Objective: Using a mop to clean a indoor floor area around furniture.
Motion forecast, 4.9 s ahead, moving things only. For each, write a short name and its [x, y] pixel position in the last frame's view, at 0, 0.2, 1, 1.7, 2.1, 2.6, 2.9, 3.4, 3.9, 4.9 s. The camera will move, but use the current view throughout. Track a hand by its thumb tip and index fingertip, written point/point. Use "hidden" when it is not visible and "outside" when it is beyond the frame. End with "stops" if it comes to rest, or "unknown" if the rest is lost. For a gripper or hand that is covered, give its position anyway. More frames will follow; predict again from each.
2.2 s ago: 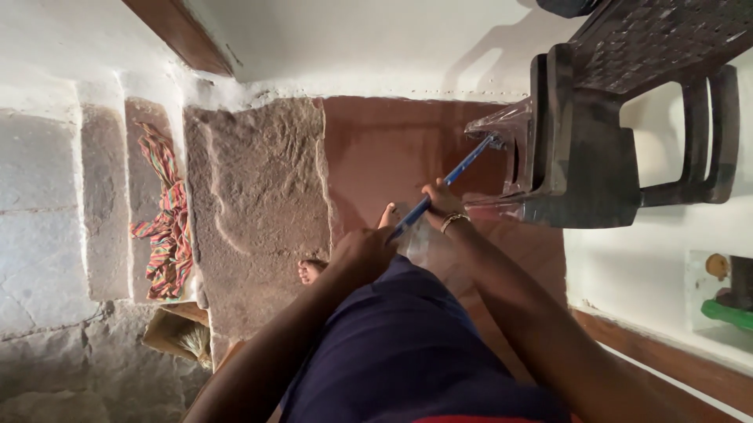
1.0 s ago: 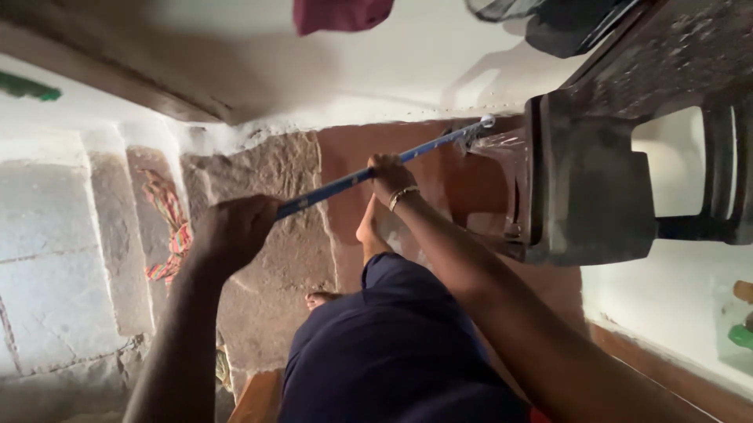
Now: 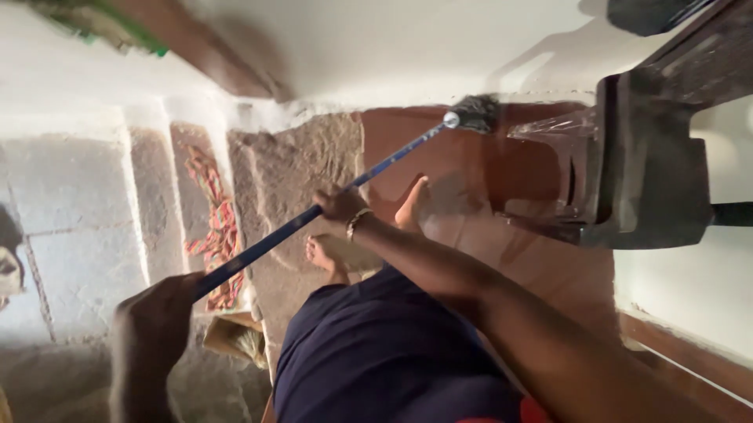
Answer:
blue-handled string mop: [358, 182] [310, 220] [548, 222] [472, 255] [364, 307] [487, 369] [613, 399] outside outside outside
left hand: [194, 283]/[202, 277] [83, 368]/[107, 357] [474, 272]/[474, 268] [373, 373]/[374, 345] outside outside/[363, 422] outside outside outside outside
right hand: [324, 208]/[322, 199] [272, 252]/[273, 233] [498, 220]/[498, 216] [422, 271]/[419, 264] [318, 319]/[319, 304] [437, 355]/[437, 342] [543, 363]/[542, 351] outside/[596, 418] outside outside

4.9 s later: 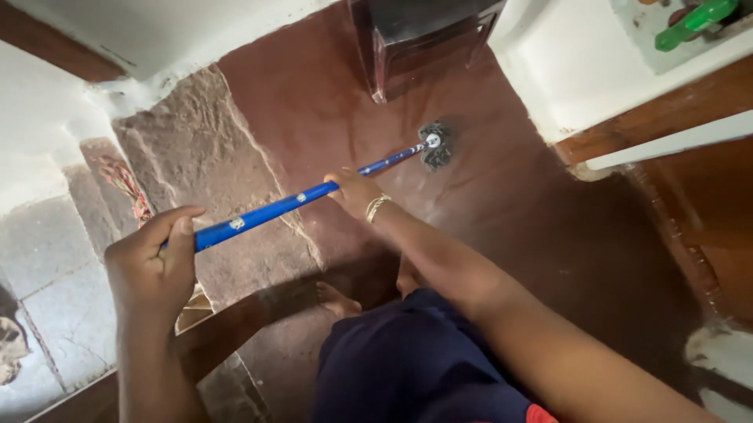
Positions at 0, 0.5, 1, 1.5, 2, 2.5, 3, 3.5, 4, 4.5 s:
blue-handled string mop: [361, 173] [527, 156] [620, 199] [503, 270] [381, 373] [393, 373] [512, 242] [450, 297] [363, 404] [422, 334]
left hand: [187, 220]/[195, 209] [432, 147]/[437, 142] [578, 169]/[568, 168] [412, 350]/[406, 337] outside outside [497, 350]/[486, 330] outside outside outside
right hand: [329, 192]/[327, 185] [459, 164]/[462, 157] [554, 190]/[560, 186] [456, 270]/[457, 269] [357, 398]/[356, 393] [375, 389]/[371, 379] [479, 258]/[470, 237] [426, 307]/[416, 303] outside [399, 353]/[388, 337]

